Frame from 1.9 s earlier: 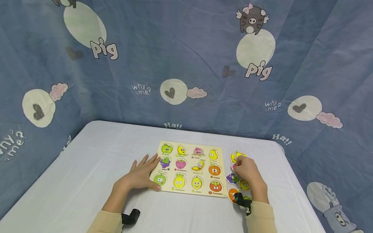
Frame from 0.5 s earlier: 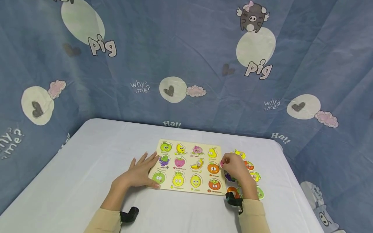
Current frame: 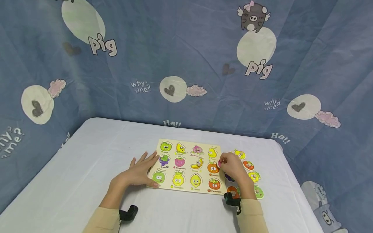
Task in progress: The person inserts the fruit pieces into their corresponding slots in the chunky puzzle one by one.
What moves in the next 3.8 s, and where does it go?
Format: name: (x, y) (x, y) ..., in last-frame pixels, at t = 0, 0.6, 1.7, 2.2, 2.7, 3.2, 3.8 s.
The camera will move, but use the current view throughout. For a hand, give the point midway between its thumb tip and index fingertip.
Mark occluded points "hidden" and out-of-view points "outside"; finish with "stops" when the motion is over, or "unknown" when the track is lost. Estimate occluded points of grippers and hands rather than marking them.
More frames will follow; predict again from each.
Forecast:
pink strawberry puzzle piece: (221, 164) (216, 162) (206, 161) (201, 160) (197, 159) (191, 160) (186, 160)
right hand: (215, 164) (210, 163) (200, 162) (196, 161) (192, 160) (185, 159) (181, 158)

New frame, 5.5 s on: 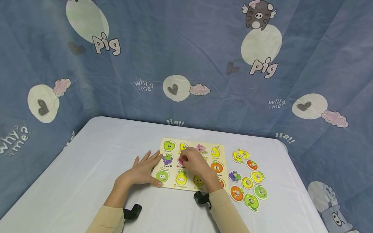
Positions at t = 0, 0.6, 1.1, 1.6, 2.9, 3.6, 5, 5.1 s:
right hand: (177, 160) (177, 160) (179, 160) (188, 159) (211, 163) (223, 169) (226, 173) (226, 173)

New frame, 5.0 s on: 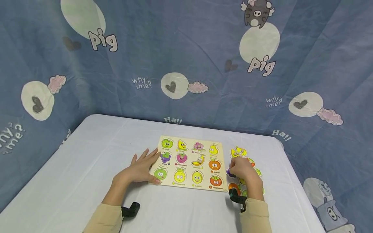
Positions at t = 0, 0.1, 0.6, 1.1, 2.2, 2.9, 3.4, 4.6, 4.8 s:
purple grape puzzle piece: (231, 172) (231, 172) (232, 171) (227, 168) (216, 163) (204, 161) (195, 161) (181, 163) (179, 161)
right hand: (224, 171) (224, 171) (225, 171) (221, 167) (210, 163) (200, 162) (190, 162) (176, 161) (174, 161)

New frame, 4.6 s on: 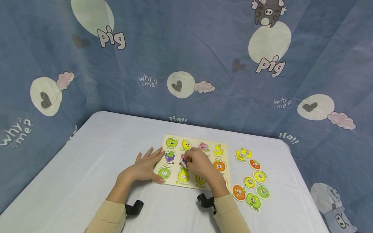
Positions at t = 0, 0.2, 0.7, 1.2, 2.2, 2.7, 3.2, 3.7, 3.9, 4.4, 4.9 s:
purple grape puzzle piece: (185, 162) (184, 161) (179, 161) (174, 159) (170, 157) stops
right hand: (181, 161) (179, 161) (174, 160) (169, 158) (164, 155) (164, 156) (164, 157) (170, 153) (174, 150) (182, 148) (192, 147)

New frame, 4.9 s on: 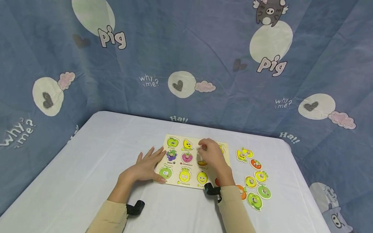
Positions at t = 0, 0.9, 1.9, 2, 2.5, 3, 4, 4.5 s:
yellow mango puzzle piece: (241, 155) (241, 155) hidden hidden hidden (240, 154) (237, 152) (230, 149)
right hand: (193, 146) (206, 145) (222, 146) (224, 146) (230, 149) (234, 152) (231, 152) (225, 149)

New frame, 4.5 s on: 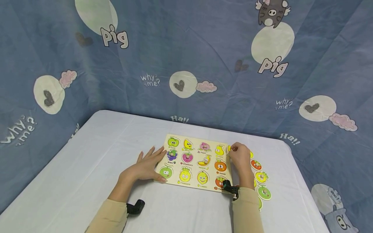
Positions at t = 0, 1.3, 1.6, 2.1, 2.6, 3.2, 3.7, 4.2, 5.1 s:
yellow mango puzzle piece: (231, 150) (214, 146) (210, 146) (203, 147) (199, 148) (195, 149) (193, 148) (191, 146) (187, 143)
right hand: (226, 150) (208, 147) (204, 148) (198, 149) (193, 150) (189, 151) (187, 150) (185, 149) (183, 147)

